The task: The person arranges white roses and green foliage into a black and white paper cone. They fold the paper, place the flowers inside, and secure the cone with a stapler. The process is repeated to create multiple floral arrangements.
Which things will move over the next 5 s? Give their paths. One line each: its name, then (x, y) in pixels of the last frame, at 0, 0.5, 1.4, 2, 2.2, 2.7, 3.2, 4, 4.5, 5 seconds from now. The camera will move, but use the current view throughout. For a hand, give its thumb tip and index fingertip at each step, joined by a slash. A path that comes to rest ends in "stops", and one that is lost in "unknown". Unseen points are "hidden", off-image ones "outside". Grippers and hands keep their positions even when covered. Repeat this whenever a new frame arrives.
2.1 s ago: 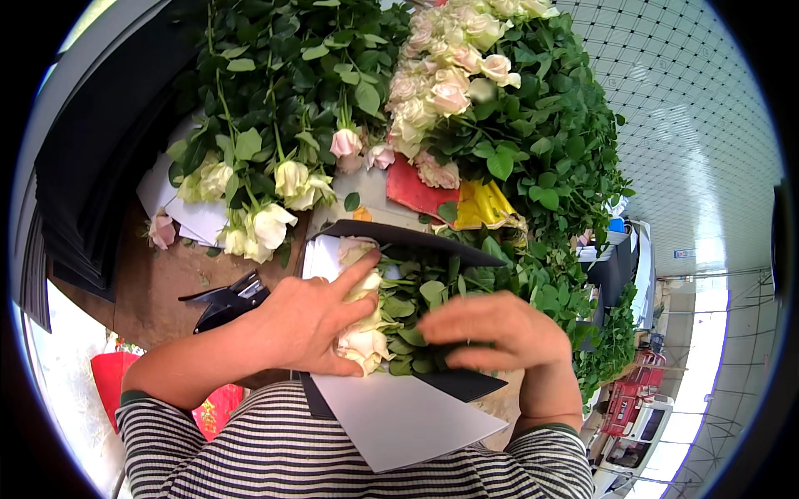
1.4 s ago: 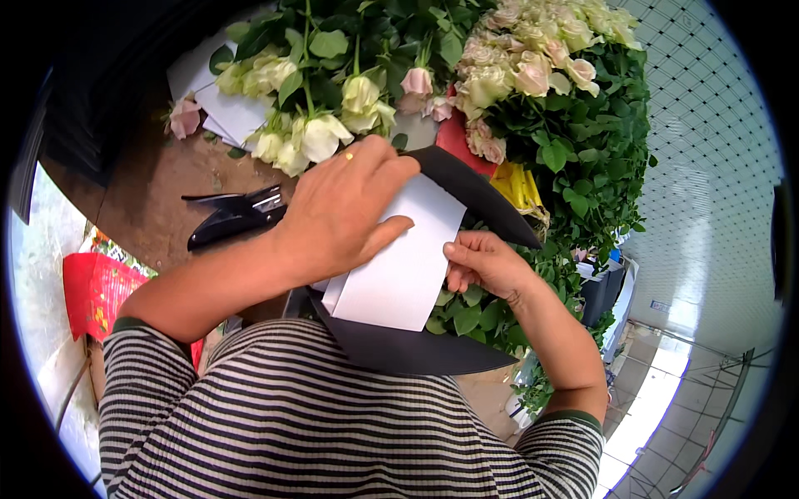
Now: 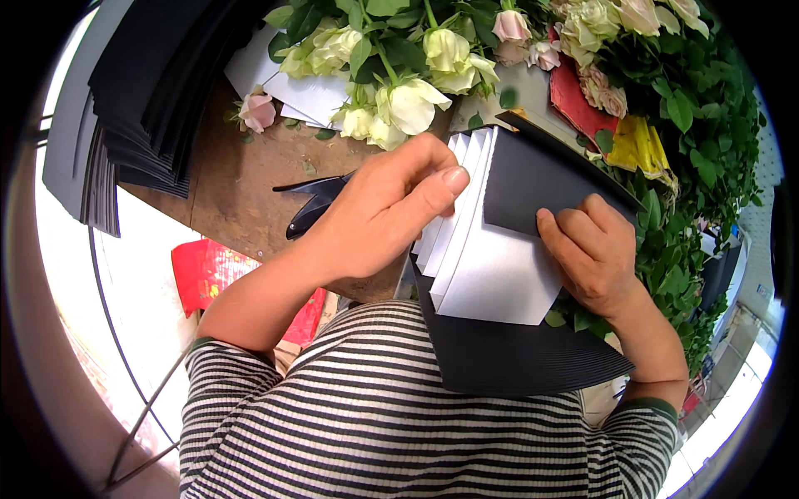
rose bouquet wrapped in black and white paper: (524, 243) (524, 254) (533, 237) (533, 236) (535, 232) (525, 230) (515, 224) (520, 233) (517, 233) (514, 227)
black stapler: (312, 203) (312, 203) (312, 203) (312, 203) (312, 203) (312, 203) (335, 208) (424, 240) (443, 218) (394, 146)
left hand: (464, 175)/(456, 186) (485, 219)/(484, 211) (482, 177)/(477, 194) (482, 193)/(485, 178) (478, 184)/(477, 177) (494, 185)/(479, 182) (320, 228)/(339, 169) (393, 247)/(418, 191) (420, 228)/(406, 184) (370, 102)/(446, 89)
right hand: (551, 240)/(543, 217) (536, 232)/(537, 231) (536, 250)/(555, 244) (510, 233)/(539, 222) (509, 220)/(554, 183) (533, 146)/(540, 108) (563, 138)/(556, 114) (556, 142)/(551, 121) (549, 138)/(551, 121) (553, 144)/(557, 126)

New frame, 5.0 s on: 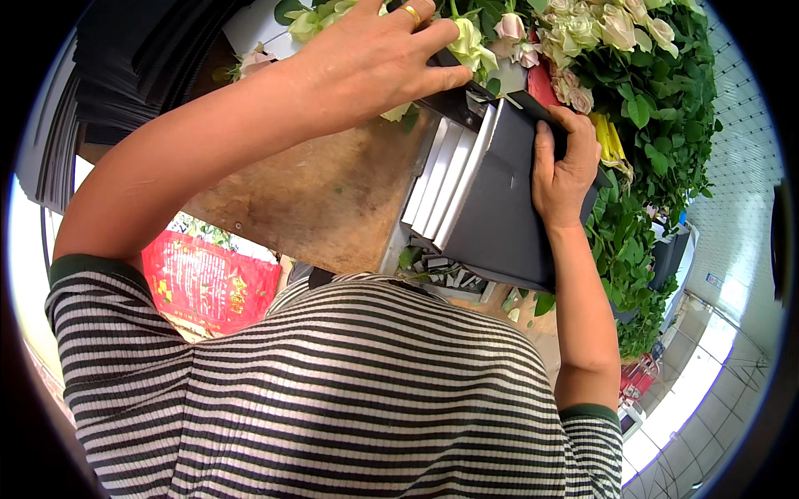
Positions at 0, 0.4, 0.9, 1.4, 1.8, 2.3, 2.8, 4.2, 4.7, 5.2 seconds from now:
rose bouquet wrapped in black and white paper: (506, 193) (506, 193) (501, 192) (502, 194) (517, 193) (548, 215) (526, 198) (539, 205) (556, 216) (514, 194)
black stapler: (449, 97) (449, 87) (360, 199) (387, 239) (371, 219) (555, 119) (608, 224) (634, 272) (354, 148) (334, 167)
left hand: (395, 67)/(467, 66) (410, 71)/(423, 43) (315, 178)/(363, 153) (344, 211)/(365, 188) (313, 207)/(359, 175) (527, 178)/(524, 134) (515, 244)/(542, 190) (523, 254)/(555, 188) (379, 164)/(361, 106) (380, 205)/(367, 182)
right hand: (541, 125)/(548, 110) (540, 124)/(548, 109) (542, 122)/(554, 107) (541, 116)/(553, 102) (533, 122)/(543, 108) (587, 124)/(596, 112) (583, 247)/(592, 207) (617, 290)/(626, 258) (530, 263)/(540, 249) (518, 275)/(527, 282)

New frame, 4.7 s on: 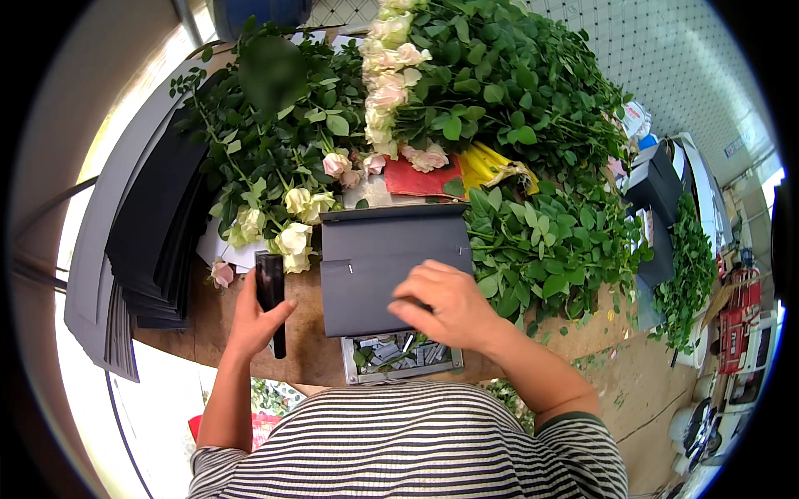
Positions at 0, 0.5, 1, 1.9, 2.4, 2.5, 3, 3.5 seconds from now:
rose bouquet wrapped in black and white paper: (395, 268) (399, 271) (423, 267) (551, 279) (644, 477) outside outside outside
black stapler: (271, 297) (277, 315) stops
left hand: (291, 300)/(273, 272) (337, 330)/(327, 318) (362, 325)/(363, 294) (482, 409)/(475, 256) unknown
right hand: (396, 312)/(401, 297) (425, 327)/(438, 328) (524, 314)/(499, 310) (596, 329)/(582, 302) (594, 466)/(600, 444) (594, 478)/(602, 457) outside outside

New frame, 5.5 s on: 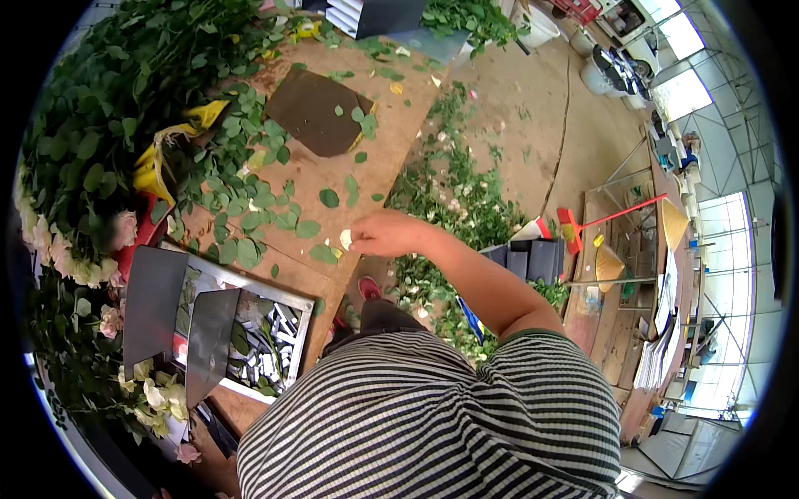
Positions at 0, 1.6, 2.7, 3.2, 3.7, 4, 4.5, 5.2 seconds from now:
black corrugated paper sheet: hidden (113, 48) (165, 323) stops
long white paper sheet: hidden hidden outside (128, 498) (120, 487) hidden hidden (94, 266)
right hand: (355, 249)/(360, 244) (148, 80)/(128, 90) (283, 186)/(272, 181) (293, 189)/(281, 177) (279, 181)/(267, 170) (278, 142)/(268, 129) unknown

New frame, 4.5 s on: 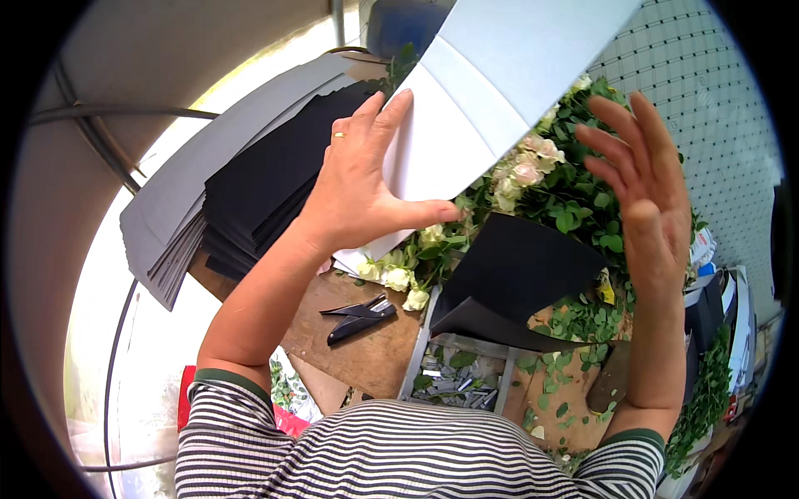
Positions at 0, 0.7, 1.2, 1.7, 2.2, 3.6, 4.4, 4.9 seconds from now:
long white paper sheet: (468, 106) (540, 230) (517, 277) (489, 284) (493, 263) (494, 245) (499, 267) (495, 236)
white rose with leafy stem: hidden hidden hidden hidden hidden (744, 178) (484, 365) (488, 362)
left hand: (445, 217)/(402, 97) (508, 252)/(512, 286) (467, 351)/(471, 333) (436, 363)/(429, 349) (473, 336)/(478, 312) (480, 310)/(481, 297) (456, 369)/(459, 353) (445, 369)/(451, 351)
right hand: (640, 205)/(634, 92) (541, 293)/(532, 286) (503, 337)/(486, 340) (467, 352)/(472, 352) (447, 370)/(447, 326) (724, 170)/(727, 162) (519, 384)/(510, 369) (593, 242)/(586, 223)

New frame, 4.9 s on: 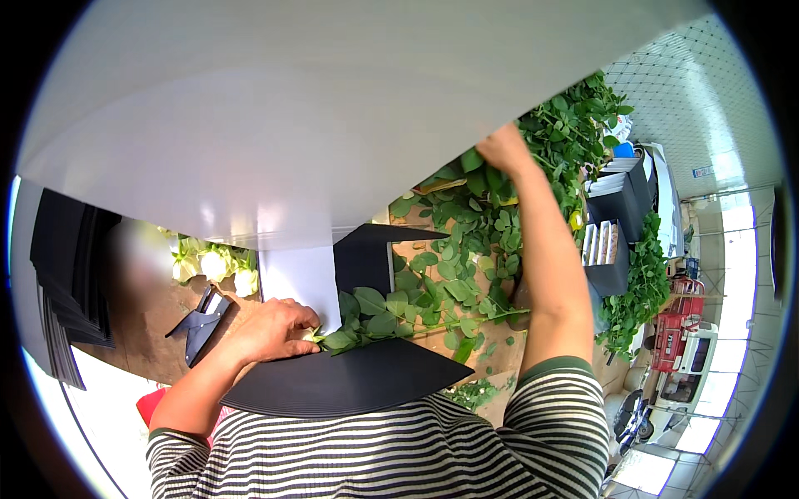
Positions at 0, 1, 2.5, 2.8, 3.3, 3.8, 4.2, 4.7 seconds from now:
long white paper sheet: (306, 168) (311, 213) stops
white rose with leafy stem: (362, 324) (346, 338) (370, 332) (353, 334) (350, 335) (343, 338) stops
white rose with leafy stem: hidden (355, 313) (367, 316) (352, 315) (339, 318) (322, 322) (317, 324) (326, 322)
pair of pale pink roses with leafy stems: hidden hidden (667, 120) (647, 299) (350, 265) (308, 277) (310, 277) (310, 285)
left hand: (314, 351)/(312, 326) (300, 344)/(307, 331) (310, 352)/(310, 315) (314, 350)/(312, 314) (310, 347)/(308, 315) (303, 347)/(306, 314) (300, 335)/(299, 298) (305, 349)/(302, 314)
right hand: (472, 130)/(458, 105) (418, 310)/(415, 305) (660, 96)/(658, 89) (604, 241)/(602, 224) (422, 284)/(392, 258) (329, 294)/(320, 284) (337, 300)/(329, 296) (328, 276)/(320, 268)

